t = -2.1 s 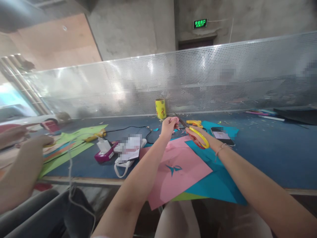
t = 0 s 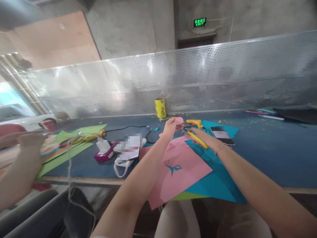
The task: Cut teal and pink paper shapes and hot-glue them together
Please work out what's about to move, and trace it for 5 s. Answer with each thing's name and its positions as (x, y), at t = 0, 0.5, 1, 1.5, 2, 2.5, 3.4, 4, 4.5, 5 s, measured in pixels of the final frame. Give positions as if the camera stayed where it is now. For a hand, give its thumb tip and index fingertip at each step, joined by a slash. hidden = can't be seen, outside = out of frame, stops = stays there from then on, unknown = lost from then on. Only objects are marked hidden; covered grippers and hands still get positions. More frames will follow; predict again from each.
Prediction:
red and yellow scissors: (196, 138) (192, 149) stops
pink paper circle: (179, 121) (179, 123) (180, 124) (182, 128) (185, 123) (185, 123) (184, 124) (189, 127) stops
teal paper ring: hidden hidden hidden hidden (185, 121) (185, 121) (185, 122) (191, 125) stops
left hand: (180, 122)/(181, 120) (179, 125)/(179, 122) (180, 125)/(180, 125) (183, 128)/(181, 128) (184, 128)/(183, 124) (183, 126)/(184, 124) (185, 125)/(184, 124) (191, 129)/(190, 128) stops
right hand: (183, 135)/(187, 136) (189, 144)/(186, 147) (200, 124)/(196, 123) (197, 127)/(195, 127) (190, 129)/(187, 130) (190, 127)/(188, 129) (189, 129)/(187, 130) (191, 126)/(191, 126) stops

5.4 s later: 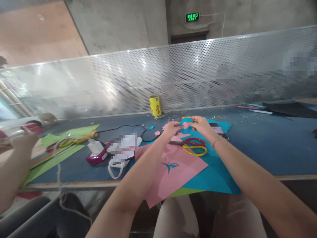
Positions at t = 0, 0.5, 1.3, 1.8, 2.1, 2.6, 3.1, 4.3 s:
pink paper circle: (185, 126) (182, 122) (182, 122) (184, 123) (185, 122) (184, 124) (181, 135) hidden
yellow hot glue gun: (188, 118) (188, 118) (188, 118) (188, 118) (188, 118) (188, 118) (191, 119) (196, 105)
left hand: (186, 127)/(185, 128) (180, 122)/(181, 121) (184, 123)/(180, 119) (185, 124)/(182, 120) (182, 121)/(182, 120) (184, 121)/(182, 121) (182, 133)/(179, 132) (182, 139)/(182, 141)
right hand: (186, 123)/(186, 121) (190, 125)/(185, 121) (186, 121)/(186, 119) (185, 122)/(187, 123) (185, 121)/(187, 124) (185, 123)/(188, 126) (195, 124)/(193, 121) (195, 114)/(194, 112)

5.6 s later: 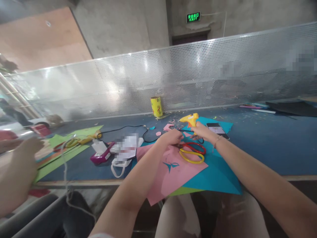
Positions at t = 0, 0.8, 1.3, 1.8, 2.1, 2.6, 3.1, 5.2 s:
yellow hot glue gun: (190, 119) (194, 114) (194, 112) (196, 112) (197, 113) (194, 117) (190, 120) hidden
left hand: (180, 141)/(179, 142) (181, 144)/(179, 141) (187, 137)/(183, 136) (183, 135)/(183, 136) (179, 130)/(180, 133) (177, 128)/(179, 128) (171, 125)/(174, 126) (174, 124)/(175, 127)
right hand: (189, 130)/(189, 125) (192, 126)/(194, 122) (193, 122)/(195, 120) (193, 121)/(195, 121) (192, 121)/(194, 122) (193, 126)/(197, 131) (188, 127)/(188, 127) unknown

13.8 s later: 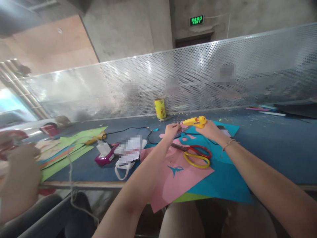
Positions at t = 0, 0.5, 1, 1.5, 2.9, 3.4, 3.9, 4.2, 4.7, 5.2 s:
yellow hot glue gun: (196, 122) (196, 122) (195, 122) (194, 122) (194, 123) (195, 122) (203, 114) (196, 125) (193, 130) (197, 131)
right hand: (198, 129)/(198, 129) (198, 129)/(198, 130) (197, 130)/(196, 130) (196, 130)/(196, 130) (193, 129)/(192, 127) (195, 128)/(194, 128) (201, 121)/(199, 121) (197, 130)/(196, 127) (194, 128)/(191, 127) (194, 124)/(196, 126)

